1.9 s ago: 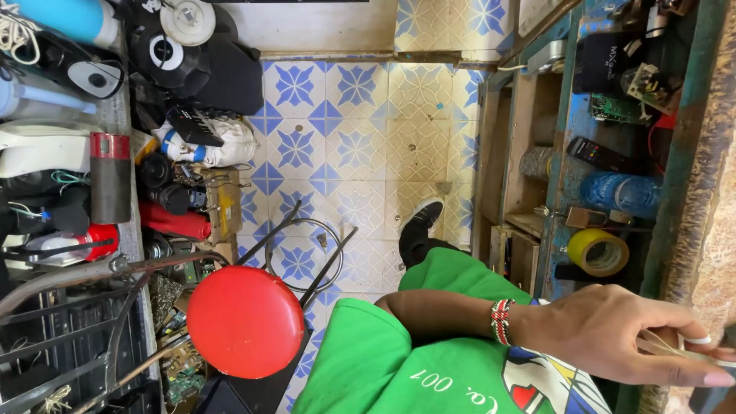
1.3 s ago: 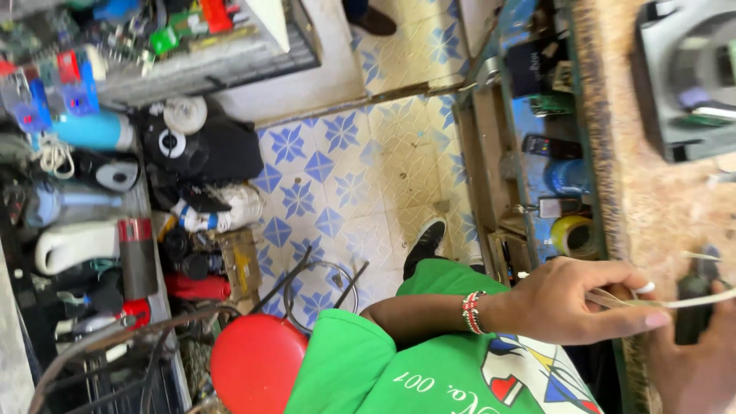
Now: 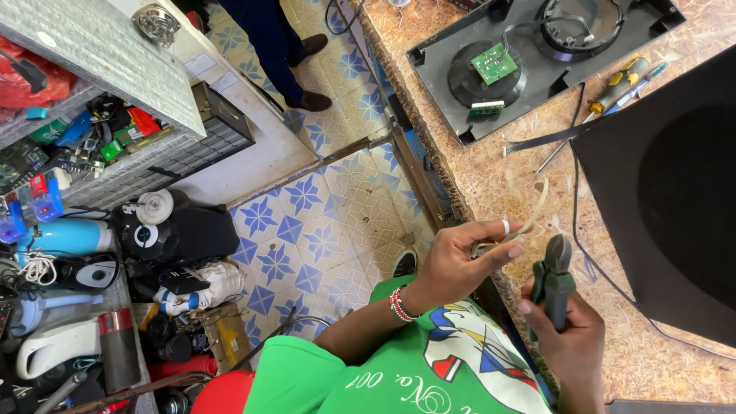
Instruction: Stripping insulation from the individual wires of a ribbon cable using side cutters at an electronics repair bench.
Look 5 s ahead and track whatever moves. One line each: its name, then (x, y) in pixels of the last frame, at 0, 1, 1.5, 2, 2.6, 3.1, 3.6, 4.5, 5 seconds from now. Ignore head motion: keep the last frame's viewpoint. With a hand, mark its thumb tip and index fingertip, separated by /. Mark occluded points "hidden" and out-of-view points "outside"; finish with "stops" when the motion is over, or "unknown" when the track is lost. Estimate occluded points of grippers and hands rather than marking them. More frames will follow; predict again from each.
white ribbon cable: (523, 228) (532, 234) (548, 255) (545, 256) (542, 257) (544, 235) (555, 243) (535, 240) (534, 240)
green-handled side cutters: (554, 285) (537, 287) (534, 297) (530, 302) (530, 309) (536, 286) stops
left hand: (519, 251)/(524, 226) (518, 257)/(522, 234) (519, 260)/(525, 240) (519, 264)/(525, 246) (521, 266)/(527, 250) (533, 245)/(535, 231) (541, 251)/(546, 236) (527, 246)/(532, 234) (527, 247)/(532, 235)
right hand: (525, 303)/(527, 295) (520, 303)/(528, 292) (535, 297)/(546, 293) (530, 305)/(540, 303) (523, 315)/(529, 307) (535, 284)/(548, 297) (547, 286)/(557, 291) stops

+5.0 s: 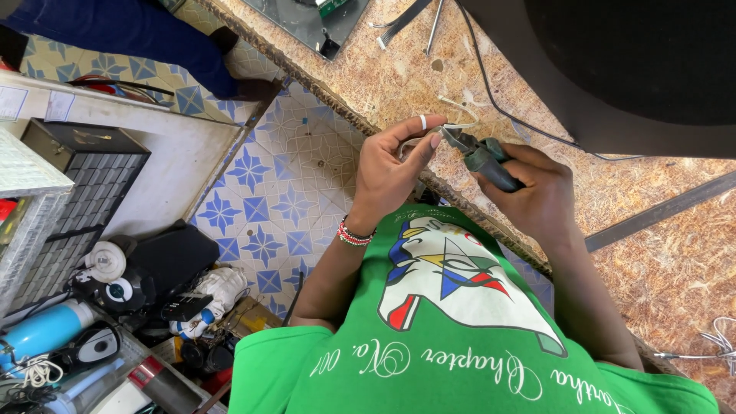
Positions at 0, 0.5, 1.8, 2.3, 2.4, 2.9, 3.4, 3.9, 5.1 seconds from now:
white ribbon cable: (442, 129) (420, 130) (590, 172) (592, 155) (580, 137) outside outside outside (427, 51)
green-handled side cutters: (484, 160) (484, 159) (517, 48) stops
left hand: (436, 141)/(439, 123) (417, 126)/(427, 109) (603, 169)/(607, 160) (618, 118)/(611, 104) (599, 90)/(590, 78) outside outside outside (403, 13)/(404, 72)
right hand: (477, 171)/(487, 167) (478, 177)/(489, 163) (610, 227)/(572, 227) (610, 227)/(600, 217) (600, 221)/(599, 202) (457, 115)/(461, 113) (404, 51)/(415, 29) (434, 66)/(448, 41) (491, 101)/(522, 87)

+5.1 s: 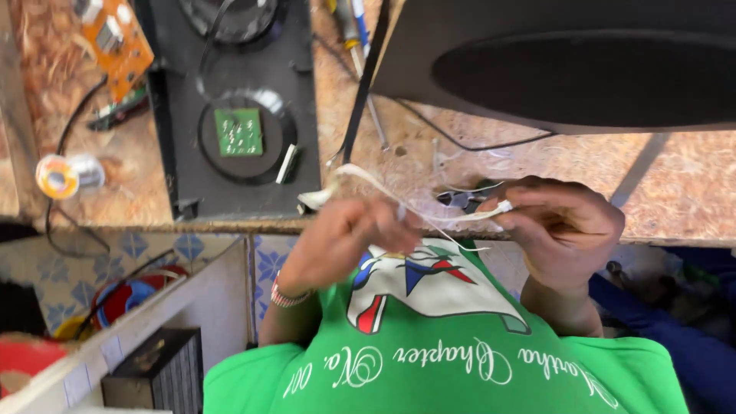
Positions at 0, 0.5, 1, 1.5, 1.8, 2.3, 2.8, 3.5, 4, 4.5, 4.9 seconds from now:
white ribbon cable: (420, 213) (508, 222) (489, 222) (496, 209) (490, 212) (476, 206) (443, 196) (433, 208) (426, 206) (394, 238) (419, 220)
left hand: (393, 219)/(410, 234) (509, 232)/(504, 214) (491, 215)/(494, 212) (497, 222)/(486, 208) (489, 217)/(484, 208) (467, 216)/(461, 224) (427, 209)/(433, 201) (424, 215)/(427, 196) (417, 208)/(422, 186) (394, 219)/(392, 204) (422, 202)/(427, 182)
right hand: (495, 218)/(513, 193) (510, 222)/(527, 200) (508, 205)/(507, 189) (502, 196)/(505, 191) (502, 200)/(499, 197) (494, 212)/(482, 203) (460, 200)/(452, 196) (448, 210)/(444, 212) (452, 204)/(450, 208) (517, 160)/(521, 147) (512, 156)/(514, 146)

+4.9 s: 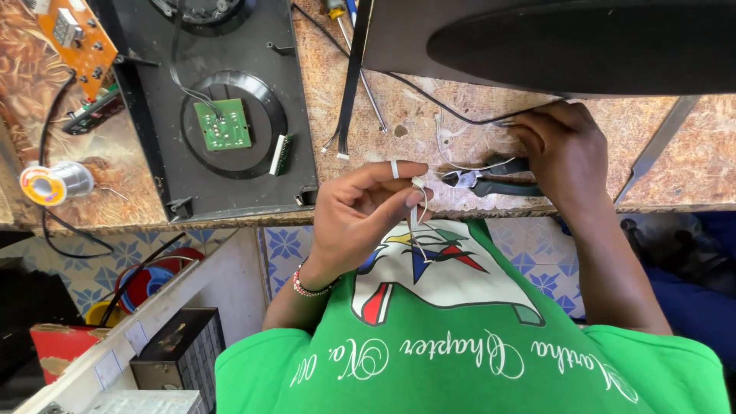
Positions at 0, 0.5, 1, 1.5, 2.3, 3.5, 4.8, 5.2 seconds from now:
white ribbon cable: (415, 216) (416, 206) (427, 214) (435, 208) (456, 210) (447, 230) (448, 233) (453, 236)
thin metal pin: (507, 123) (538, 145) (460, 184) (450, 185) (455, 180) hidden hidden hidden
left hand: (417, 197)/(423, 173) (414, 197)/(416, 174) (419, 191)/(426, 172) (417, 185)/(427, 171) (429, 193)/(437, 173) (430, 216)/(425, 201) (428, 211)/(428, 213) (432, 226)/(429, 208)
right hand: (519, 129)/(521, 118) (523, 156)/(528, 146) (449, 184)/(458, 179) (455, 192)/(457, 190) (462, 194)/(458, 184) (452, 213)/(444, 208) (452, 215)/(444, 203) (455, 227)/(453, 212)

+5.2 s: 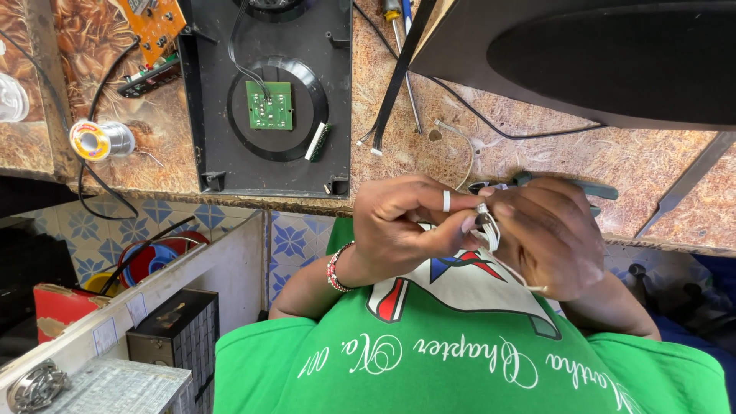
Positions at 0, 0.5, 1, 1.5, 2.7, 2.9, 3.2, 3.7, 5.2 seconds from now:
white ribbon cable: (490, 230) (487, 224) (492, 221) (491, 219) (497, 229) (499, 230) (499, 229) (498, 226) (396, 214)
left hand: (471, 217)/(471, 199) (473, 215)/(465, 207) (481, 213)/(469, 204) (480, 206)/(473, 203) (482, 219)/(478, 204) (486, 218)/(480, 207) (485, 220)/(482, 208) (488, 218)/(481, 211) (385, 204)/(378, 209)
right hand: (490, 224)/(493, 207) (496, 217)/(501, 210) (497, 237)/(501, 206) (506, 209)/(501, 204) (505, 226)/(508, 218) (498, 237)/(508, 216) (505, 221)/(509, 214) (503, 223)/(508, 208) (408, 209)/(411, 210)

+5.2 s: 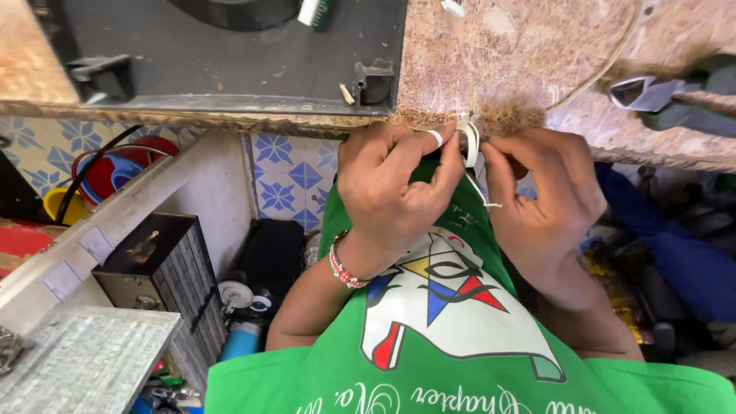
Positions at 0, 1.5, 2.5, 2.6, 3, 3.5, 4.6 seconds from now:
white ribbon cable: (470, 144) (467, 137) (466, 129) (465, 131) (469, 129) (471, 126) (471, 132)
left hand: (455, 126)/(442, 137) (455, 115)/(441, 143) (450, 107)/(439, 143) (448, 109)/(438, 145) (450, 110)/(438, 140) (455, 105)/(441, 139) (449, 110)/(438, 134)
right hand: (488, 134)/(496, 136) (483, 145)/(493, 141) (477, 124)/(481, 131) (476, 122)/(478, 132) (478, 122)/(480, 126) (485, 119)/(489, 138) (495, 128)/(490, 123)

